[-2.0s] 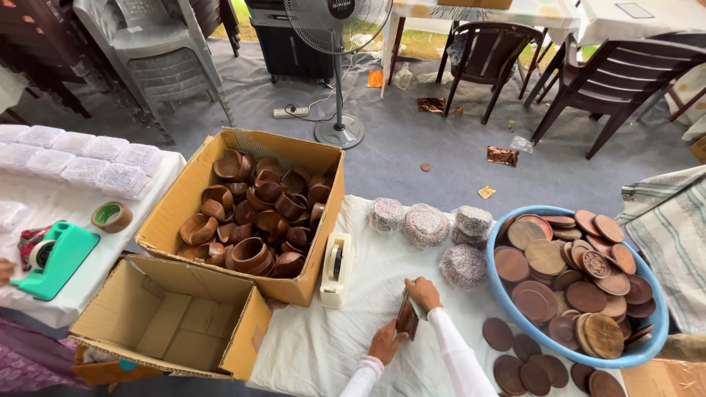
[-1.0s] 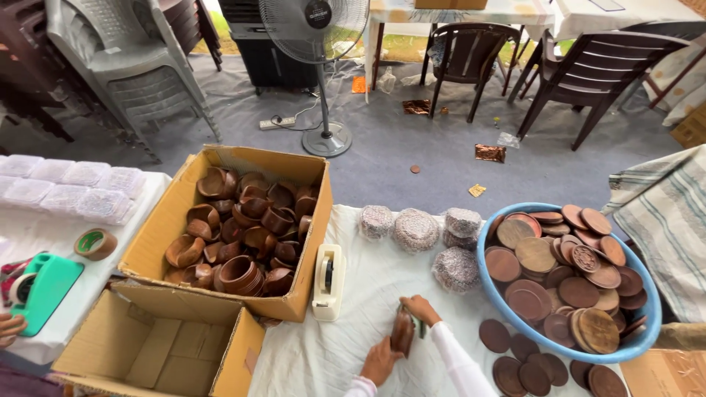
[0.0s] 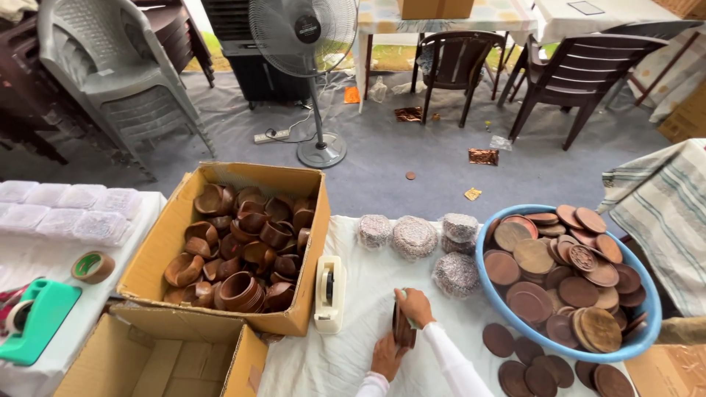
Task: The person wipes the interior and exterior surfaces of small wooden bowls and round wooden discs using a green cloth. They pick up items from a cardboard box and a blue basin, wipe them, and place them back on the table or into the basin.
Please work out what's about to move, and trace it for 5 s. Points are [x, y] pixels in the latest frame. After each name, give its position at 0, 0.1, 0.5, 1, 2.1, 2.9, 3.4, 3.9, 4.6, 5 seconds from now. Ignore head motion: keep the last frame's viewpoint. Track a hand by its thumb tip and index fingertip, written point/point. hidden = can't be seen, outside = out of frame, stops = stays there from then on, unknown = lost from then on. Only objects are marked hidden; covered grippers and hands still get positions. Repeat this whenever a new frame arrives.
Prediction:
round wooden bowl: [404, 326] [405, 331] [399, 315] [399, 337] [399, 326] [390, 297] [394, 330] [403, 309] [398, 325] [394, 315]
green cloth: [405, 307] [414, 314] [408, 293] [407, 319] hidden [399, 311] [409, 311] [418, 310] [424, 337] [404, 311]
left hand: [409, 344]/[393, 330] [409, 349]/[392, 332] [400, 312]/[398, 308] [405, 359]/[392, 345] [401, 347]/[391, 333] [388, 322]/[391, 313] [399, 349]/[388, 341] [406, 337]/[405, 325] [405, 353]/[403, 345] [393, 318]/[394, 318]
right hand: [395, 290]/[402, 294] [398, 291]/[409, 298] [398, 304]/[402, 288] [394, 299]/[401, 306] [389, 290]/[395, 292] [391, 328]/[394, 305] [384, 296]/[392, 302] [409, 321]/[414, 300] [414, 341]/[424, 322] [407, 308]/[413, 295]

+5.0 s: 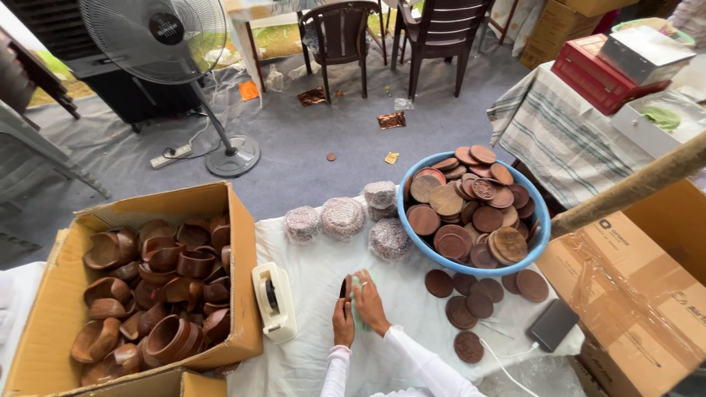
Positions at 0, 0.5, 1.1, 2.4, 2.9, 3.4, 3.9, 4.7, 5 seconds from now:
round wooden bowl: [347, 296] [347, 301] [345, 287] [349, 325] [351, 306] [348, 314] [344, 318] stops
green cloth: [355, 289] [359, 291] [340, 288] [369, 323] [347, 326] [364, 315] [365, 317] [367, 318] [355, 313]
left hand: [347, 299]/[349, 299] [340, 304]/[344, 304] [329, 295]/[336, 289] [329, 308]/[333, 313] [324, 303]/[335, 298] [331, 302]/[339, 306] [316, 312]/[329, 311] [319, 306]/[330, 319] [316, 312]/[334, 308]
right hand: [356, 285]/[358, 270] [345, 265]/[345, 274] [339, 302]/[326, 292] [345, 296]/[347, 313] [326, 299]/[333, 303] [345, 282]/[348, 294] [346, 288]/[350, 303] [345, 287]/[349, 300] [349, 281]/[348, 291]

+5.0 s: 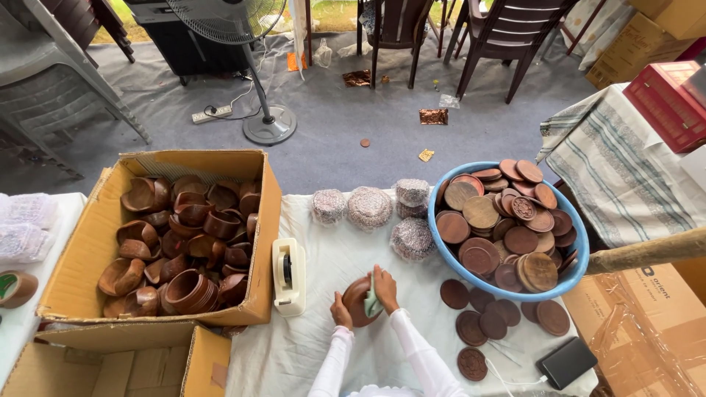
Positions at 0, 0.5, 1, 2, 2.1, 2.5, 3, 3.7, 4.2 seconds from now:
round wooden bowl: [360, 302] [376, 294] [376, 294] [367, 295] [366, 295] [375, 294] [375, 292] [370, 297] [364, 290]
green cloth: [372, 299] [361, 298] [365, 296] [371, 288] [370, 292] [353, 307] [352, 291] [380, 302] [372, 303]
left hand: [334, 289]/[351, 288] [341, 299]/[358, 293] [342, 296]/[363, 288] [343, 291]/[366, 287] [344, 291]/[368, 288] [352, 298]/[355, 284] [345, 294]/[362, 290] [344, 291]/[363, 286] [337, 297]/[356, 289]
right hand: [373, 267]/[368, 276] [345, 303]/[337, 287] [349, 302]/[344, 285] [362, 273]/[374, 262] [360, 274]/[369, 263] [340, 313]/[339, 305] [343, 298]/[342, 289] [383, 275]/[386, 278] [379, 283]/[389, 274]

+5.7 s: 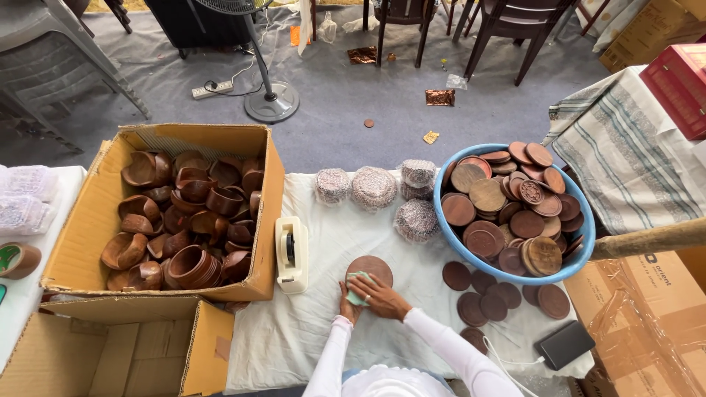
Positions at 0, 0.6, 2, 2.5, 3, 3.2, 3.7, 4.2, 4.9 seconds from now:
green cloth: [357, 290] [356, 290] [354, 272] [351, 289] [367, 276] [371, 283] [346, 272] [361, 290] [361, 294]
left hand: [338, 279]/[359, 273] [345, 277]/[357, 270] [340, 280]/[355, 272] [348, 280]/[357, 275] [342, 280]/[358, 272] [341, 280]/[357, 273] [339, 284]/[352, 275] [339, 282]/[356, 274] [362, 275]/[367, 271]
right hand: [361, 303]/[348, 282] [341, 282]/[343, 276] [345, 291]/[338, 272] [331, 280]/[339, 280] [356, 249]/[362, 255] [367, 258]/[371, 255] [330, 294]/[324, 277] [350, 265]/[349, 249] [362, 263]/[364, 253]

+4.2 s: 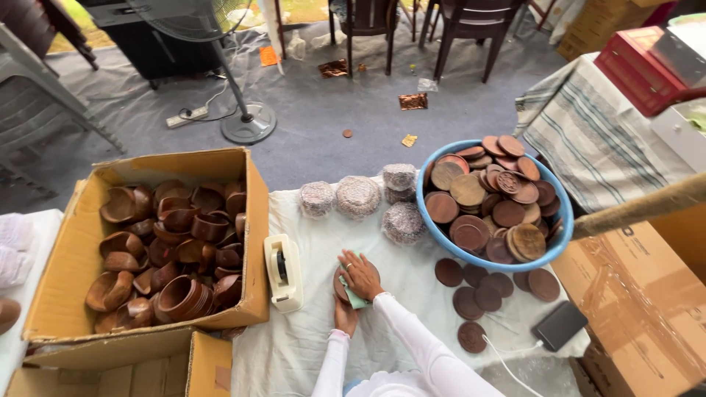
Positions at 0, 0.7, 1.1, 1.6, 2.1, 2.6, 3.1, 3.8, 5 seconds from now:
round wooden bowl: [355, 281] [364, 286] [365, 284] [377, 280] [361, 288] [372, 289] [368, 283] [366, 289] [352, 297]
green cloth: [355, 294] [355, 297] [364, 276] [368, 284] [374, 282] [376, 288] [386, 284] [369, 296] [380, 278]
left hand: [333, 290]/[349, 279] [354, 280]/[359, 275] [358, 278]/[361, 275] [353, 258]/[362, 263] [336, 278]/[348, 280] [358, 266]/[360, 263] [347, 267]/[356, 270] [356, 274]/[359, 274] [352, 286]/[344, 274]
right hand: [342, 271]/[339, 255] [353, 267]/[354, 257] [357, 249]/[364, 254] [360, 257]/[367, 265] [359, 256]/[364, 265] [368, 257]/[374, 266] [376, 256]/[374, 271] [358, 269]/[363, 272] [385, 281]/[387, 270]

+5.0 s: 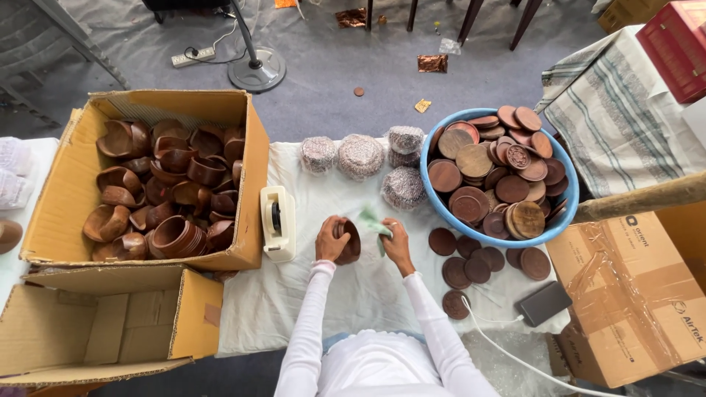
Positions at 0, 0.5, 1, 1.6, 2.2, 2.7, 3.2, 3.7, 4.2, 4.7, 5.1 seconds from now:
round wooden bowl: [346, 243] [358, 239] [363, 237] [360, 236] [359, 237] [360, 239] [351, 233] [353, 229] [353, 230] [346, 230] [347, 227]
green cloth: [376, 228] [376, 250] [383, 253] [382, 258] [380, 270] [391, 253] [365, 233] [360, 242] [362, 237] [361, 230] [355, 240]
left hand: [347, 232]/[340, 221] [374, 234]/[375, 225] [378, 227]/[376, 222] [377, 228]/[375, 223] [376, 228]/[375, 223] [375, 227]/[375, 221] [361, 217]/[359, 211] [367, 216]/[367, 213] [365, 216]/[365, 212] [360, 214]/[359, 210] [351, 216]/[349, 211]
right hand: [381, 231]/[383, 221] [351, 260]/[350, 248] [384, 237]/[385, 230] [391, 243]/[391, 231] [394, 246]/[390, 244] [398, 238]/[400, 240] [371, 244]/[360, 229] [353, 253]/[351, 252] [341, 263]/[349, 237] [369, 241]/[355, 231] [340, 259]/[345, 249]

